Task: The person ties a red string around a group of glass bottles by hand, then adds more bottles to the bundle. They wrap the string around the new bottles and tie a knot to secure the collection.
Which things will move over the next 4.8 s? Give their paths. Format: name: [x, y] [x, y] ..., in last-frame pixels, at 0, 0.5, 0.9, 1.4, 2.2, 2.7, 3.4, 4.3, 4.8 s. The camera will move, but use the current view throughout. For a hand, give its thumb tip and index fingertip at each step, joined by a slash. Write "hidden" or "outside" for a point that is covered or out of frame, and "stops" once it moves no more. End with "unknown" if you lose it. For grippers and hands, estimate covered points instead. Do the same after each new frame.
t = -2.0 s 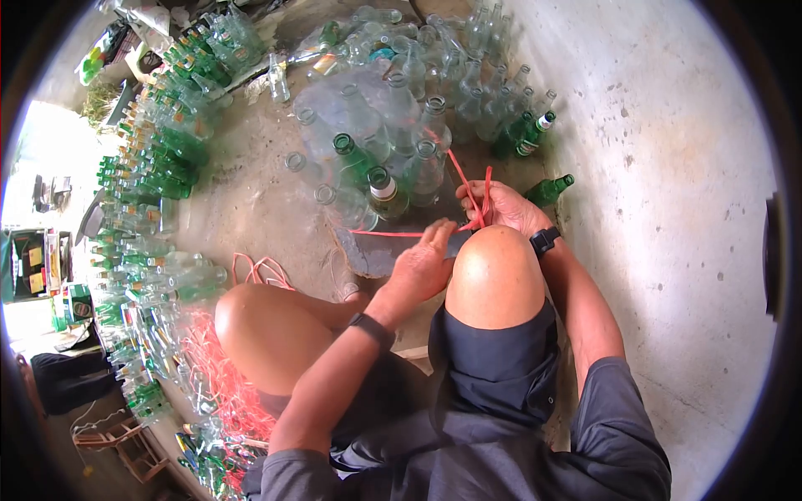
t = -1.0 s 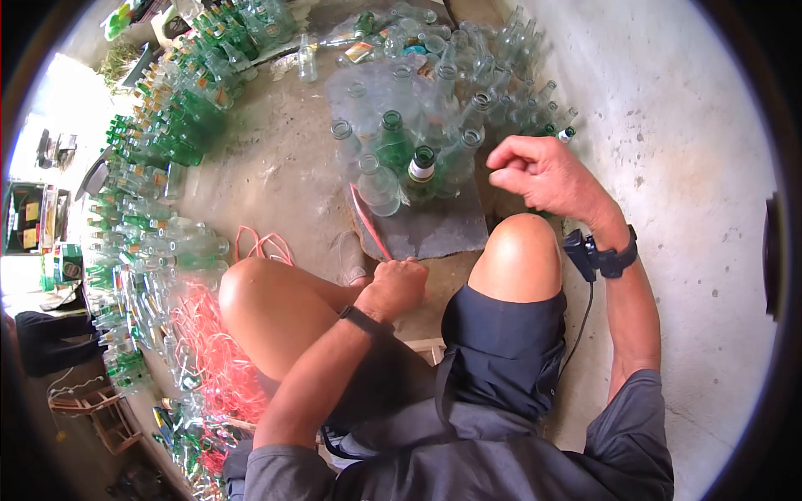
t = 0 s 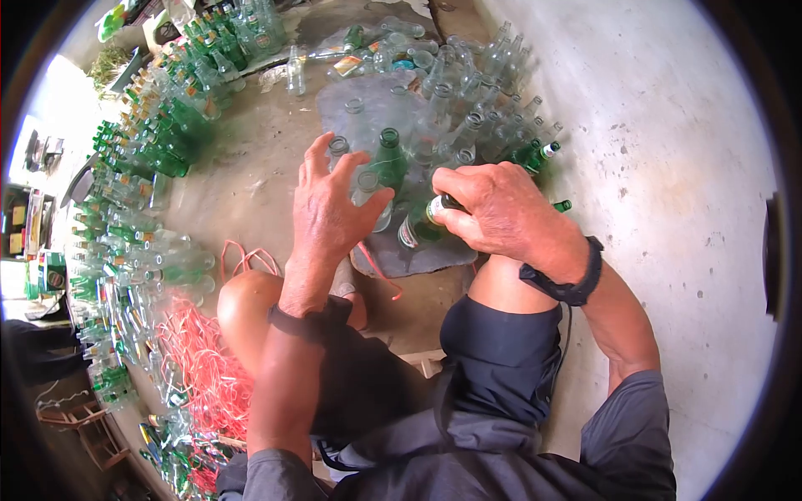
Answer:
green bottle with white label: [425, 222] [542, 202] [573, 221] [559, 243] [553, 240] [557, 240] hidden hidden [560, 241]
plain green bottle: [390, 160] [390, 160] [390, 160] [390, 160] [390, 160] [390, 160] [386, 162] [406, 138] [566, 105]
right hand: [444, 211]/[454, 195] [575, 187]/[584, 178] [601, 212]/[610, 208] [576, 235]/[583, 232] [567, 238]/[575, 236] [574, 238]/[587, 231] [395, 145]/[398, 122] [412, 99]/[437, 83] [644, 84]/[661, 116]

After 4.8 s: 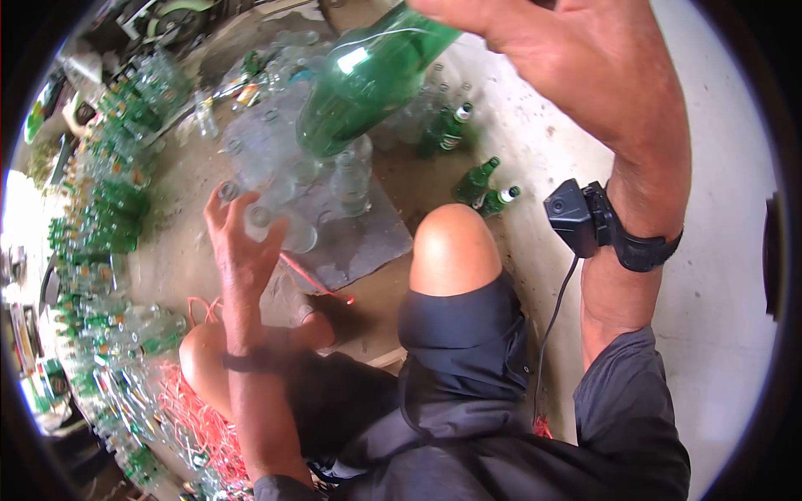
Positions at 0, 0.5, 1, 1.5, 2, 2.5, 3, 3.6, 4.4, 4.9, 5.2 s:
plain green bottle: [368, 78] [553, 179] [524, 226] [514, 221] stops
left hand: [279, 223]/[256, 195] [276, 224]/[256, 195] [276, 224]/[257, 196] [277, 226]/[258, 202] [280, 231]/[259, 204] [279, 236]/[256, 205] [271, 248]/[247, 219] [223, 213]/[207, 183] [245, 200]/[238, 185] [247, 196]/[239, 183] [247, 193]/[239, 183]
right hand: [433, 0]/[486, 28] [584, 163]/[597, 170] [538, 217]/[547, 219] [523, 215]/[532, 217] [518, 217]/[529, 216] [514, 224]/[529, 216] [530, 240]/[547, 227] [453, 127]/[458, 119] [344, 130]/[352, 115] [340, 125]/[353, 114] [341, 123]/[357, 113]

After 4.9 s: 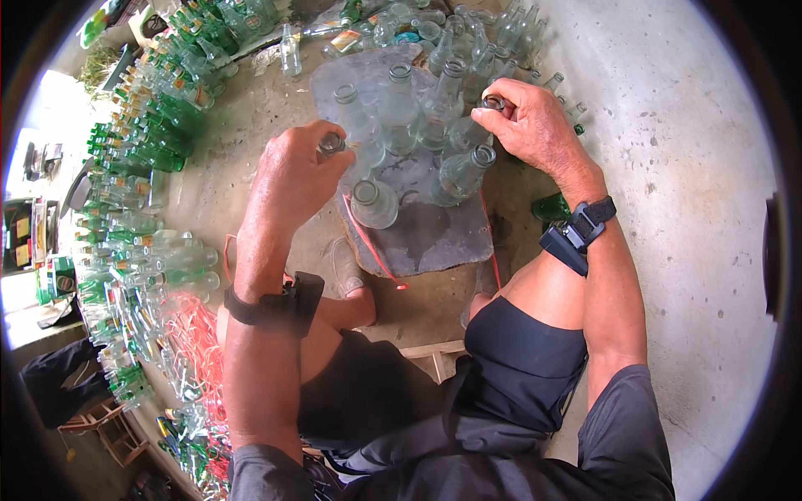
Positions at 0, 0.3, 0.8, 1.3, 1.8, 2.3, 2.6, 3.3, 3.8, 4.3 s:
clear glass bottle: [347, 164] [348, 164] [345, 165] [345, 159] [344, 161] [353, 171] [355, 171] [373, 170] [377, 169] [382, 168]
clear glass bottle: [373, 202] [373, 202] [373, 202] [373, 202] [373, 205] [391, 179] [399, 163] [411, 155] stops
left hand: [346, 156]/[337, 138] [347, 154]/[338, 138] [346, 162]/[338, 139] [330, 172]/[317, 134] [339, 162]/[329, 135] [344, 162]/[334, 145] [346, 163]/[335, 144] [367, 157]/[355, 136] [375, 156]/[363, 134] [384, 155]/[370, 128]
right hand: [479, 112]/[493, 104] [482, 111]/[499, 106] [486, 119]/[506, 110] [463, 167]/[489, 143] [359, 208]/[366, 176] [380, 159]/[388, 137] [392, 140]/[410, 126] [410, 124]/[426, 114] [416, 121]/[428, 111] [422, 119]/[434, 108]

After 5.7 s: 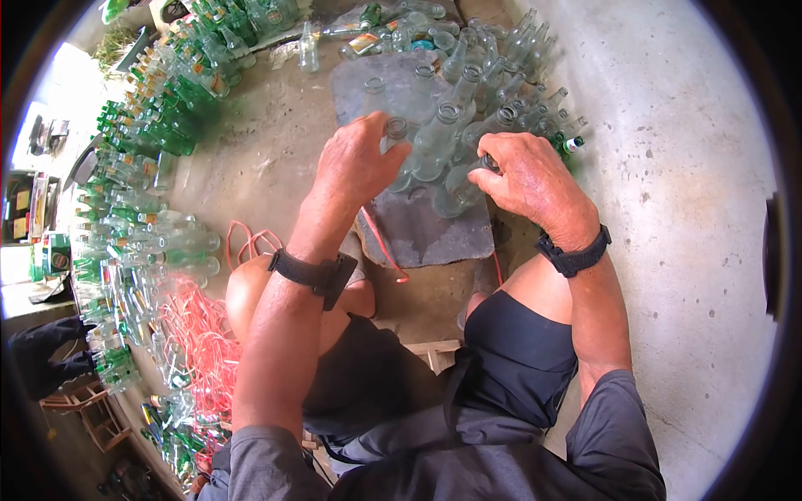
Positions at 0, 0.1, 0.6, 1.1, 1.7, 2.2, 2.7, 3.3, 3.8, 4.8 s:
clear glass bottle: [460, 189] [456, 195] [446, 216] stops
clear glass bottle: [484, 134] [484, 134] [484, 134] [484, 134] [481, 142] [480, 143] [477, 144] stops
left hand: [404, 149]/[384, 124] [404, 149]/[384, 124] [403, 150]/[383, 123] [405, 150]/[381, 130] [407, 150]/[384, 131] [405, 149]/[384, 127] [405, 148]/[385, 130] [395, 162]/[375, 129] [374, 193]/[349, 134] [384, 193]/[360, 136]
right hand: [484, 171]/[504, 164] [479, 178]/[498, 170] [468, 212]/[481, 195] [466, 233]/[462, 201] [496, 137]/[509, 121] [481, 130]/[501, 130] [480, 127]/[500, 131] [493, 166]/[496, 137] [482, 178]/[478, 127] [469, 183]/[457, 141]

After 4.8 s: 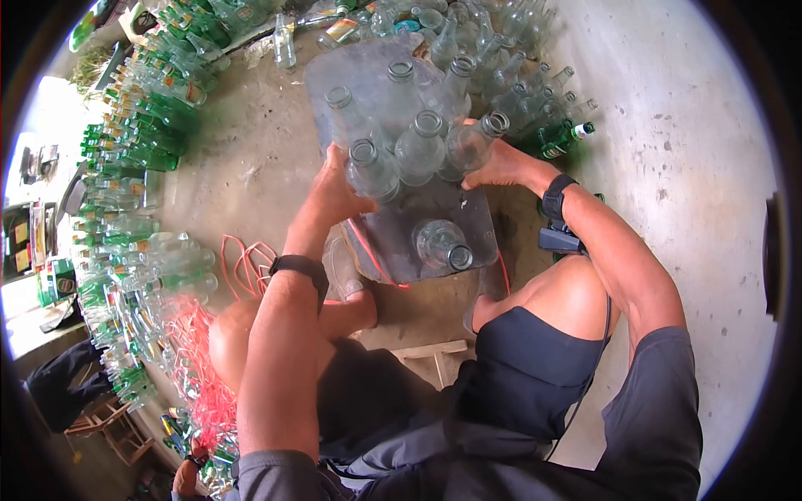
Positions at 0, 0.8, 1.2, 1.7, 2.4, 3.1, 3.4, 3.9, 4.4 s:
clear glass bottle: [442, 245] [442, 245] [435, 248] [399, 228] [397, 221] [398, 218] [397, 219] [391, 223] [389, 221]
clear glass bottle: hidden hidden hidden hidden [531, 118] [503, 111] [510, 120] [555, 165] [489, 227]
left hand: [373, 205]/[340, 142] [429, 275]/[420, 204] [462, 266]/[462, 237] [415, 237]/[402, 212] [408, 242]/[393, 203] [400, 241]/[385, 201] [403, 243]/[387, 201] [388, 248]/[371, 203] [382, 246]/[364, 203]
right hand: [467, 188]/[451, 139] [547, 177]/[538, 154] [555, 171]/[554, 155] [545, 167]/[547, 152] [544, 114]/[541, 96] [517, 106]/[512, 98] [521, 108]/[525, 99] [592, 154]/[597, 136] [530, 226]/[537, 205]

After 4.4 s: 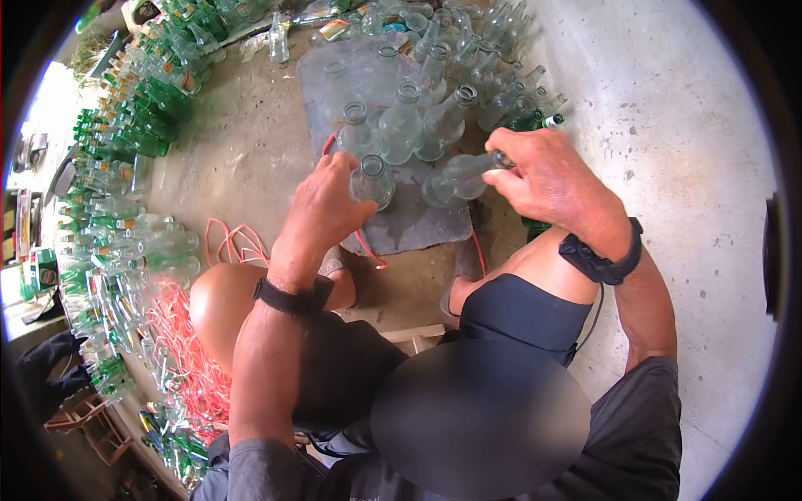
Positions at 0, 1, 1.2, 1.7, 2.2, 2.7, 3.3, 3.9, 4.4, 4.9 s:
clear glass bottle: [461, 179] [411, 165] [410, 166] [414, 164] [421, 159] stops
clear glass bottle: [439, 104] [439, 104] [439, 104] [439, 104] [439, 104] [439, 104] [439, 104] [439, 104] [447, 107] [479, 100]
left hand: [365, 203]/[350, 165] [376, 202]/[357, 165] [381, 203]/[362, 163] [378, 198]/[373, 159] [379, 203]/[372, 165] [343, 200]/[340, 162] [305, 168]/[308, 153] [301, 147]/[311, 131] [311, 146]/[312, 130] [307, 153]/[310, 130]
right hand: [496, 172]/[502, 157] [424, 157]/[437, 140] [422, 159]/[440, 145] [425, 159]/[441, 145] [459, 154]/[459, 120] [517, 124]/[510, 118] [460, 116]/[465, 118] [432, 110]/[442, 112] [439, 107]/[449, 113] [477, 91]/[489, 82]

